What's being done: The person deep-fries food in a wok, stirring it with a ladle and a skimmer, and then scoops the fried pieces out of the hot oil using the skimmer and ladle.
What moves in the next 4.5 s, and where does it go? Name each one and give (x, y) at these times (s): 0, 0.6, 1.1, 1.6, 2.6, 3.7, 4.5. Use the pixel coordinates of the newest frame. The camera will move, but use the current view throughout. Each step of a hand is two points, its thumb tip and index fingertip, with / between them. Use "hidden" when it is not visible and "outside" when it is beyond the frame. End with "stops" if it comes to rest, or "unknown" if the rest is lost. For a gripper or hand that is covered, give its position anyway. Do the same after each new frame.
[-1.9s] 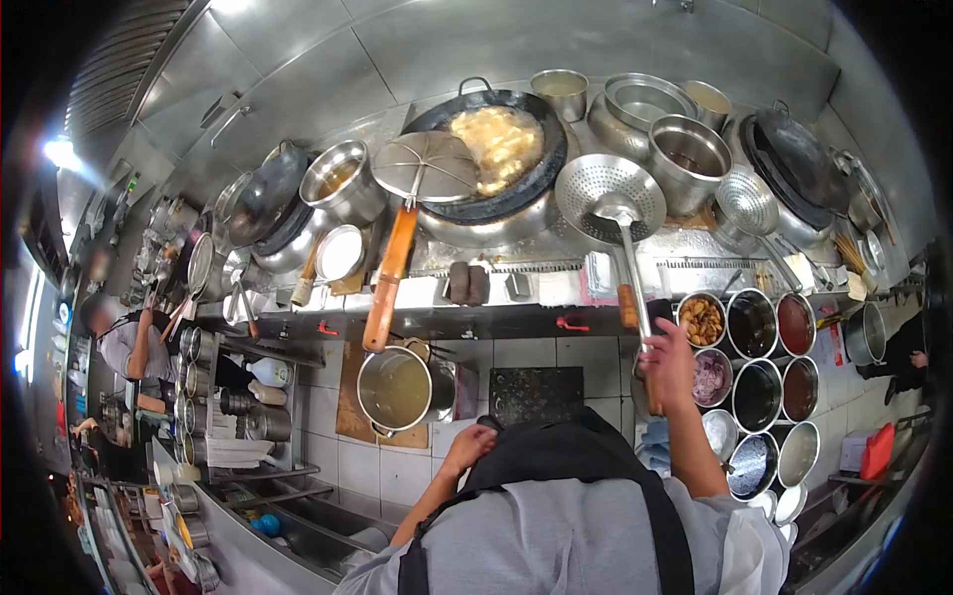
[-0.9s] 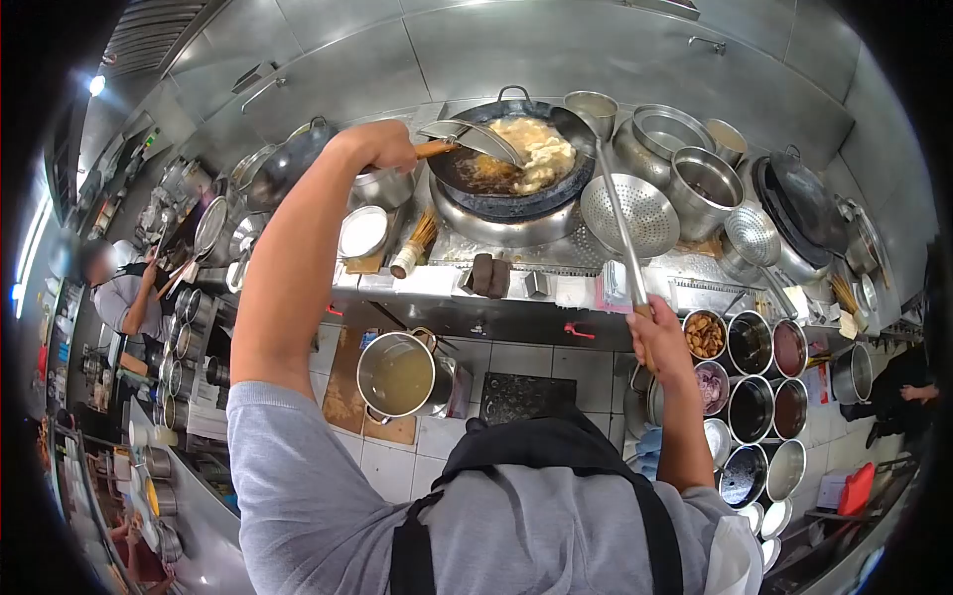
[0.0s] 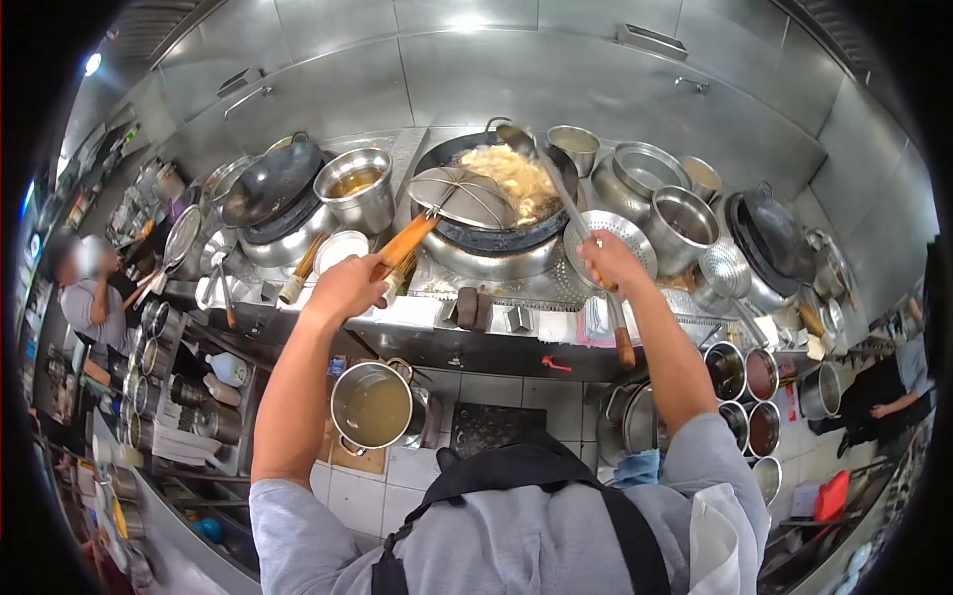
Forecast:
wire mesh skimmer with wooden handle: (433, 214) (440, 213) (445, 212) (444, 217) (472, 221) (479, 225) (479, 225)
long steel ladle with wooden grip: (563, 193) (530, 182) (577, 194) (535, 210) (546, 204) (526, 181) (533, 193)
left hand: (380, 285)/(380, 267) (403, 281)/(393, 271) (410, 280)/(397, 270) (405, 289)/(396, 277) (478, 309)/(463, 282) outside/(657, 574) (480, 454)/(474, 440)
right hand: (577, 248)/(584, 247) (545, 222)/(554, 218) (601, 267)/(605, 258) (548, 258)/(554, 246) (551, 256)/(563, 235) (537, 225)/(544, 211) (542, 231)/(548, 225)

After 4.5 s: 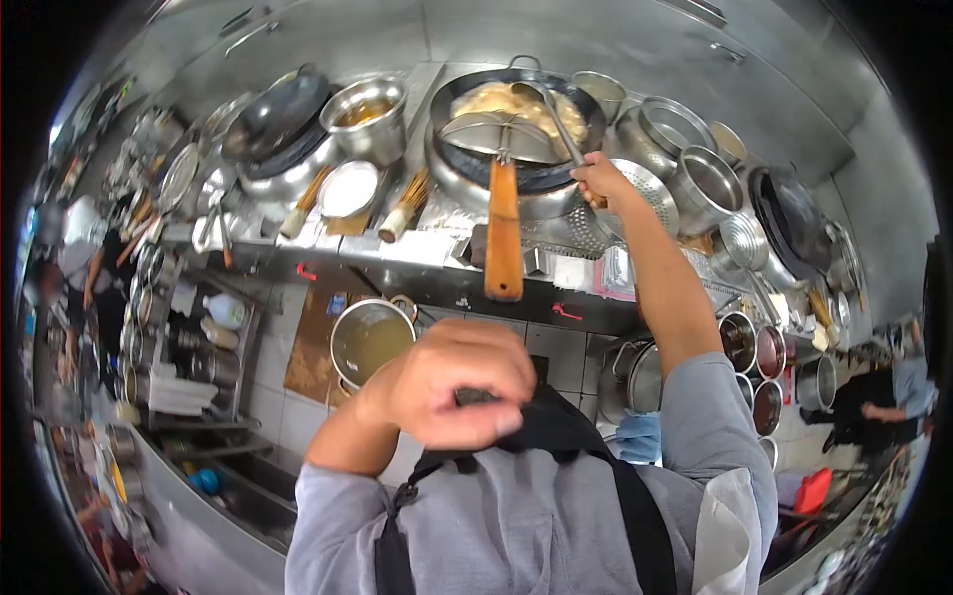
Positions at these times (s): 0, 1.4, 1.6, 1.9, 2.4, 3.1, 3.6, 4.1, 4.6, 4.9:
long steel ladle with wooden grip: (563, 131) (549, 115) (549, 119) (554, 103) (551, 115) (583, 143) (597, 157) (563, 137) (542, 100) (545, 109)
left hand: (518, 417)/(509, 399) (425, 467)/(424, 470) (421, 465)/(420, 466) (415, 432)/(418, 432) (435, 448)/(431, 444) (436, 436)/(436, 435) (432, 438)/(430, 436) (435, 448)/(429, 448) (420, 440)/(424, 441) (427, 433)/(431, 432)
right hand: (571, 171)/(577, 166) (557, 142)/(566, 146) (566, 139)/(571, 146) (570, 138)/(578, 137) (567, 155)/(570, 147) (592, 183)/(598, 173) (605, 208)/(610, 195) (574, 138)/(575, 148) (549, 134)/(554, 130) (566, 160)/(569, 146)

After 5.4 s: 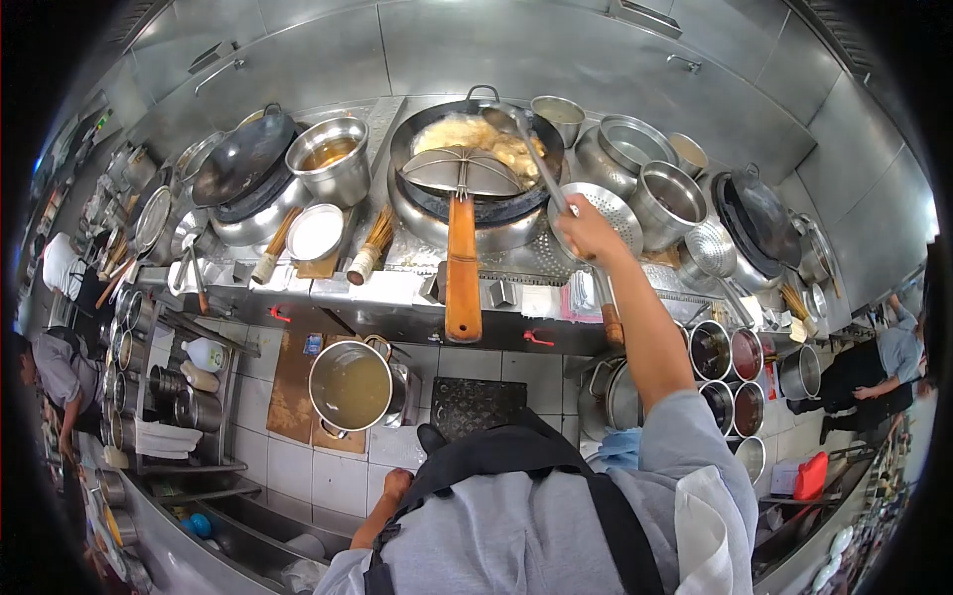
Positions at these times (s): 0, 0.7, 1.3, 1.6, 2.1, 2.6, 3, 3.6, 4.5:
wire mesh skimmer with wooden handle: (462, 196) (462, 196) (462, 196) (451, 181) (438, 181) (418, 175) (463, 193) stops
long steel ladle with wooden grip: (543, 170) (557, 157) (603, 207) (617, 215) (591, 204) (570, 215) (543, 164) (494, 151) (495, 148)
left hand: (415, 476)/(416, 475) (403, 459)/(405, 457) (428, 319)/(448, 316) (431, 264)/(438, 247) (382, 257)/(397, 239) (361, 252)/(374, 228) (464, 292)/(468, 263) (429, 324)/(465, 319) (409, 463)/(408, 467)
right hand: (556, 222)/(560, 206) (563, 210)/(571, 192) (661, 285)/(656, 247) (686, 285)/(668, 254) (628, 279)/(628, 255) (602, 278)/(604, 257) (559, 217)/(564, 200) (515, 187)/(518, 171) (517, 189)/(521, 173)

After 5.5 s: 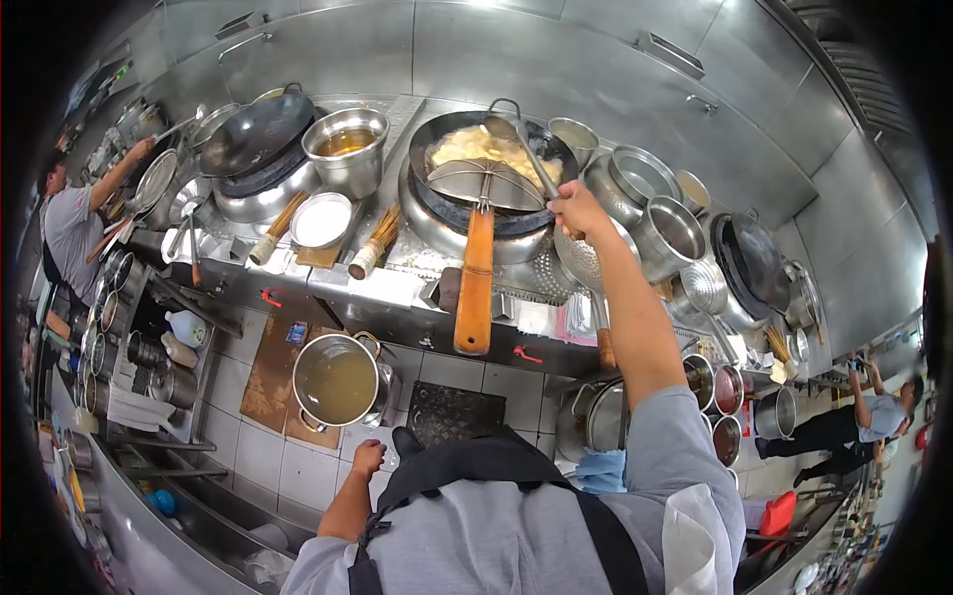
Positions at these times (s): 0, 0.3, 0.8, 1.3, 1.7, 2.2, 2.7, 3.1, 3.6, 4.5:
long steel ladle with wooden grip: (538, 165) (516, 161) (570, 194) (526, 170) (511, 168) (541, 179) (610, 228) (635, 262) (618, 319) (610, 344)
left hand: (385, 446)/(384, 442) (390, 493)/(389, 489) (382, 464)/(386, 466) (396, 467)/(395, 468) (404, 486)/(401, 484) (394, 466)/(398, 466) (406, 477)/(407, 474) (406, 435)/(409, 436) (416, 477)/(416, 476) (299, 575)/(295, 574)
right hand: (548, 205)/(557, 192) (529, 198)/(536, 185) (585, 255)/(591, 239) (546, 207)/(552, 198) (542, 211)/(544, 196) (561, 220)/(565, 207) (631, 294)/(634, 278) (658, 347)/(660, 329) (617, 396)/(631, 375) (530, 491)/(529, 481)

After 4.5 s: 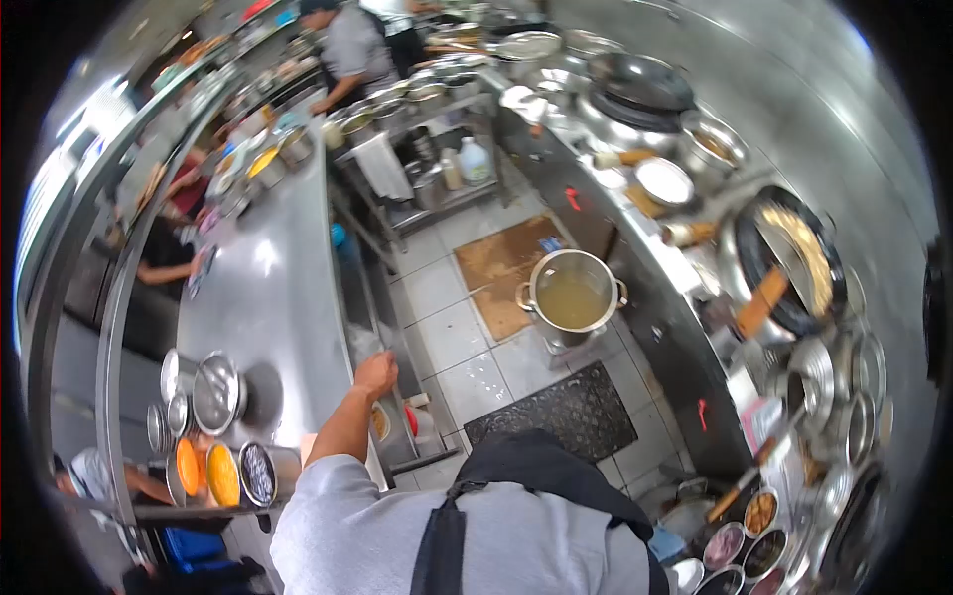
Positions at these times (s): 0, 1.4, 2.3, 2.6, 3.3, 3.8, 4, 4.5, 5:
left hand: (396, 365)/(392, 361) (373, 337)/(368, 335) stops
right hand: (596, 505)/(602, 498) (584, 486)/(587, 486) (578, 485)/(580, 482) (568, 490)/(574, 489) (569, 500)/(574, 499) (575, 508)/(578, 508) (575, 509)/(578, 509) (568, 507)/(570, 507) (566, 507)/(569, 509)

